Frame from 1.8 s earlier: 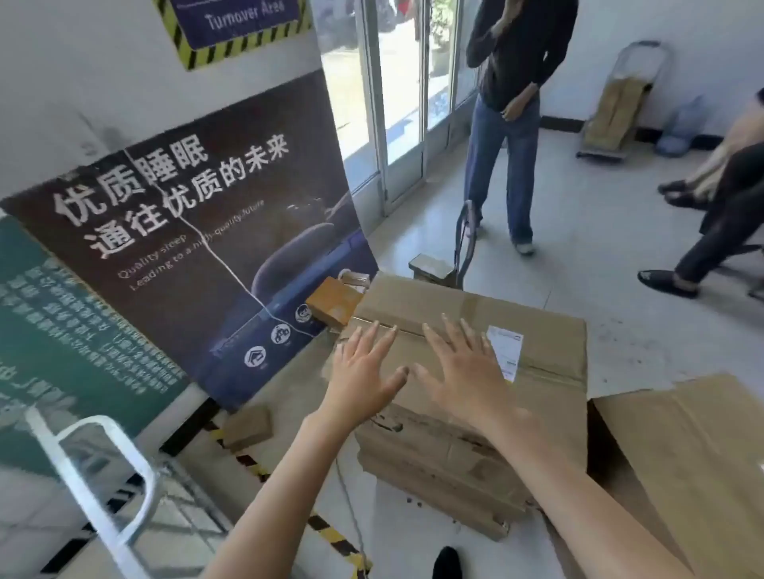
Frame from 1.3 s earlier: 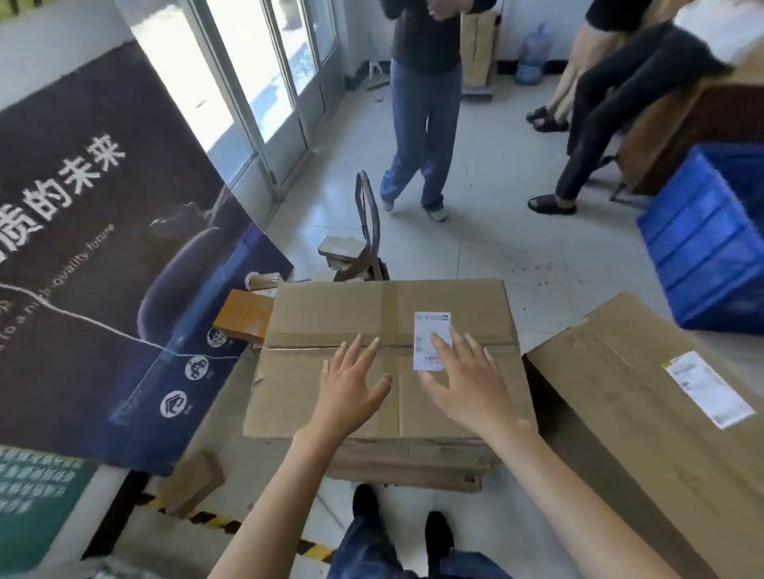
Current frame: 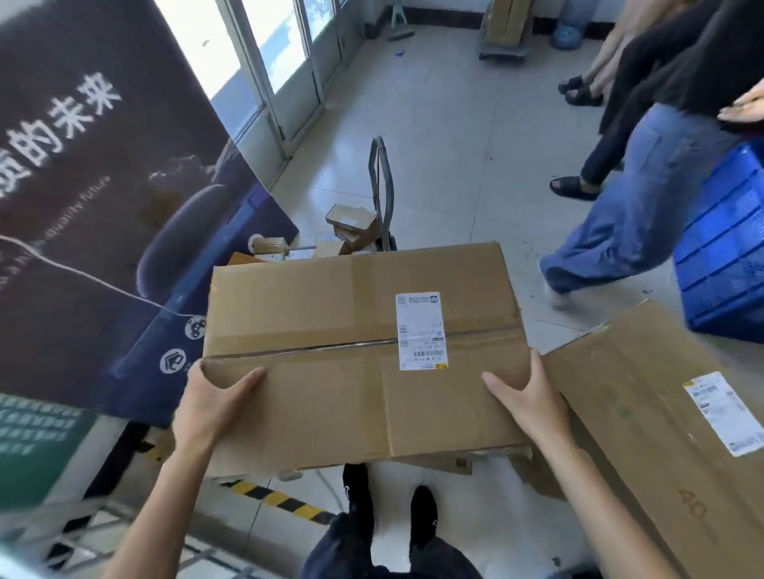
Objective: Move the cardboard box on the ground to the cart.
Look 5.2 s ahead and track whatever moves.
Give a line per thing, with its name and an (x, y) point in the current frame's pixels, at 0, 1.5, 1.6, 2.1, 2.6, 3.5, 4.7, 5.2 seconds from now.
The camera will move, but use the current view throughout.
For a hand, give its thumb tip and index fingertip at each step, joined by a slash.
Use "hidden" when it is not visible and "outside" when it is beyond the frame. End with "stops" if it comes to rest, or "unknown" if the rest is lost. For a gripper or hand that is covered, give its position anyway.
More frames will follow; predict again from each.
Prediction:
cardboard box with brown tape: (364, 356) hidden hidden outside outside outside outside outside
right hand: (483, 373)/(521, 349) outside outside outside outside outside outside outside

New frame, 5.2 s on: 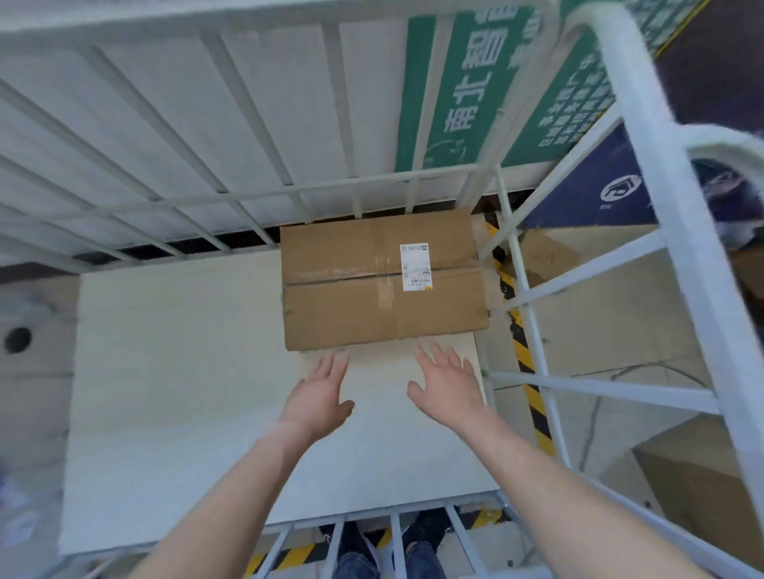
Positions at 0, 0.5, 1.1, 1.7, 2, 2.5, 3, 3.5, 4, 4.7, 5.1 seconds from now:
left hand: (349, 400)/(342, 349) outside/(478, 522) unknown
right hand: (412, 381)/(419, 344) outside/(588, 563) unknown

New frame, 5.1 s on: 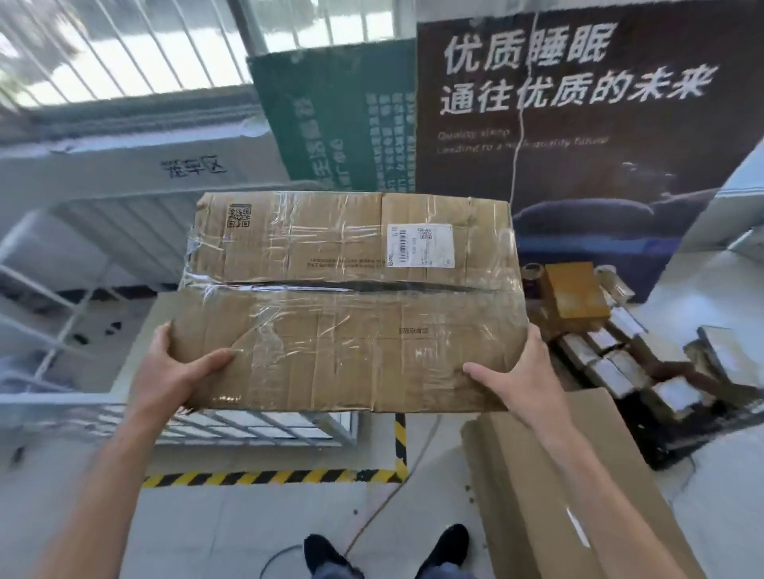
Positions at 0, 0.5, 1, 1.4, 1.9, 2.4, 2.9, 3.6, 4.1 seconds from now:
SF cardboard box wrapped in clear tape: (352, 298) (174, 352) (126, 337) (155, 288) (221, 325) (258, 362) (283, 378) (289, 378) (328, 369)
left hand: (231, 356)/(185, 323) outside outside (17, 322)/outside (129, 332)/(117, 322) (184, 363)/(175, 357) (222, 386)/(211, 375) (227, 386)/(217, 374) (243, 348)/(236, 328)
right hand: (462, 366)/(521, 325) (249, 401)/(314, 345) (181, 366)/(247, 320) (199, 305)/(259, 277) (240, 330)/(294, 317) (273, 359)/(314, 351) (305, 386)/(330, 366) (299, 387)/(322, 364) (279, 345)/(297, 329)

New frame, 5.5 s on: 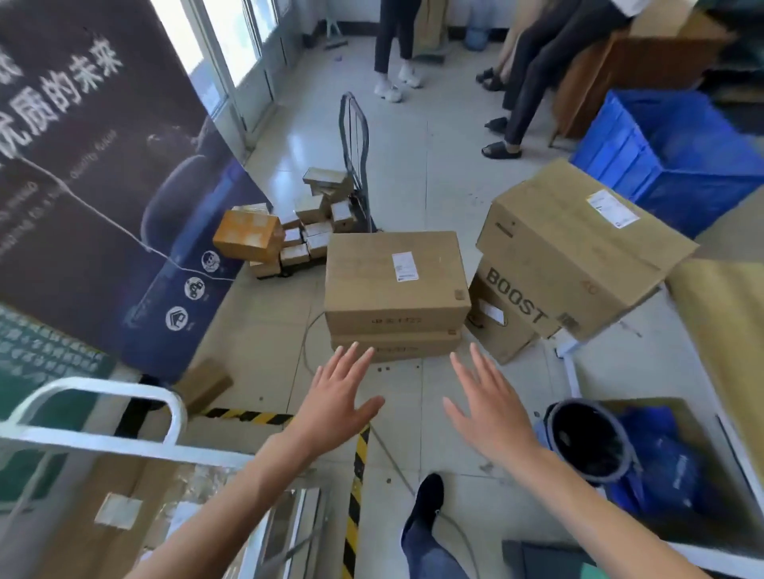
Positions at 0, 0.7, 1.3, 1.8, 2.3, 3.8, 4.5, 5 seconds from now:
smooth cardboard box with QR code: (395, 279) (395, 279) (395, 279) (393, 320) (394, 321) (128, 376) outside outside
left hand: (383, 394)/(370, 343) (406, 298)/(389, 272) (364, 262)/(351, 255) (350, 285)/(324, 285) (347, 288)/(334, 290) (114, 511)/(72, 550) outside outside
right hand: (446, 394)/(458, 348) (434, 287)/(443, 260) (418, 266)/(428, 251) (442, 288)/(468, 274) (445, 292)/(465, 285) (284, 260)/(277, 224) (105, 535)/(97, 455) outside

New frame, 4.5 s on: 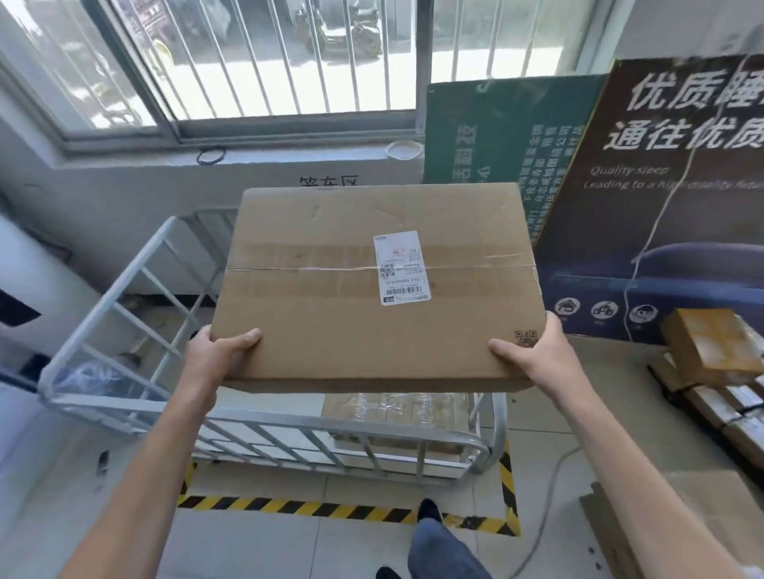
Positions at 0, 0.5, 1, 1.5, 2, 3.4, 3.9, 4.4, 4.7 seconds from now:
smooth cardboard box with QR code: (380, 284) (372, 254) (384, 275) (397, 287) (399, 299) (402, 309) (399, 320) stops
left hand: (258, 330)/(241, 324) (284, 275)/(271, 273) (318, 286)/(309, 284) (337, 300)/(327, 298) (343, 312)/(330, 310) (342, 309)/(334, 307) (337, 314)/(332, 312) (341, 321)/(335, 317) (342, 326)/(335, 320)
right hand: (488, 343)/(526, 317) (445, 277)/(477, 266) (429, 291)/(457, 283) (435, 306)/(458, 296) (439, 322)/(464, 314) (448, 317)/(462, 307) (447, 324)/(462, 312) (446, 331)/(460, 320) (432, 340)/(454, 328)

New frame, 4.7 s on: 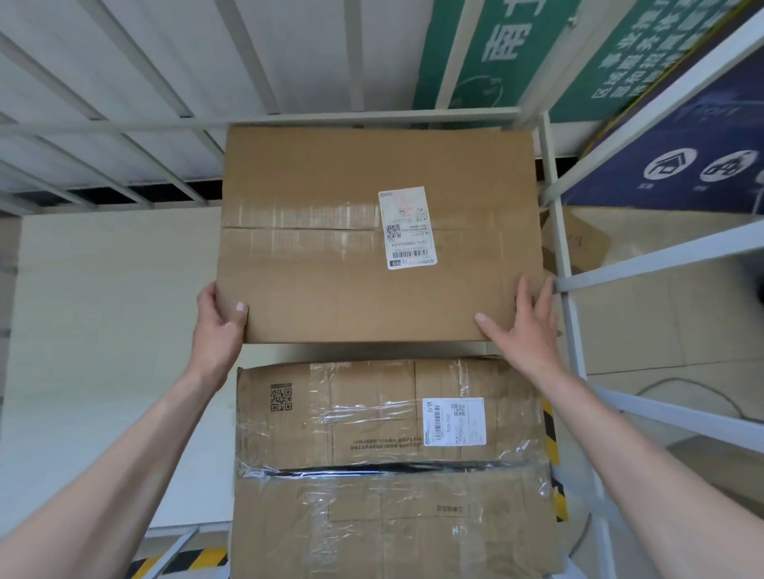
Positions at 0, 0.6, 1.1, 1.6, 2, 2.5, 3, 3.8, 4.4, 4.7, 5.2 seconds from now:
SF cardboard box wrapped in clear tape: (394, 472) (394, 472) (391, 473) (392, 434) (402, 386) stops
smooth cardboard box with QR code: (382, 235) (390, 221) (377, 212) stops
cardboard box with dark seam and QR code: hidden hidden (749, 531) (749, 531) (749, 531) (749, 531) (749, 531) (749, 531) (749, 531) (727, 534) (726, 520)
left hand: (240, 303)/(220, 283) (253, 297)/(231, 279) (355, 520)/(322, 441) (345, 507)/(316, 429) (363, 525)/(332, 433) unknown
right hand: (478, 315)/(524, 276) (485, 292)/(510, 259) (412, 528)/(449, 443) (426, 491)/(449, 412) (443, 509)/(471, 421) unknown

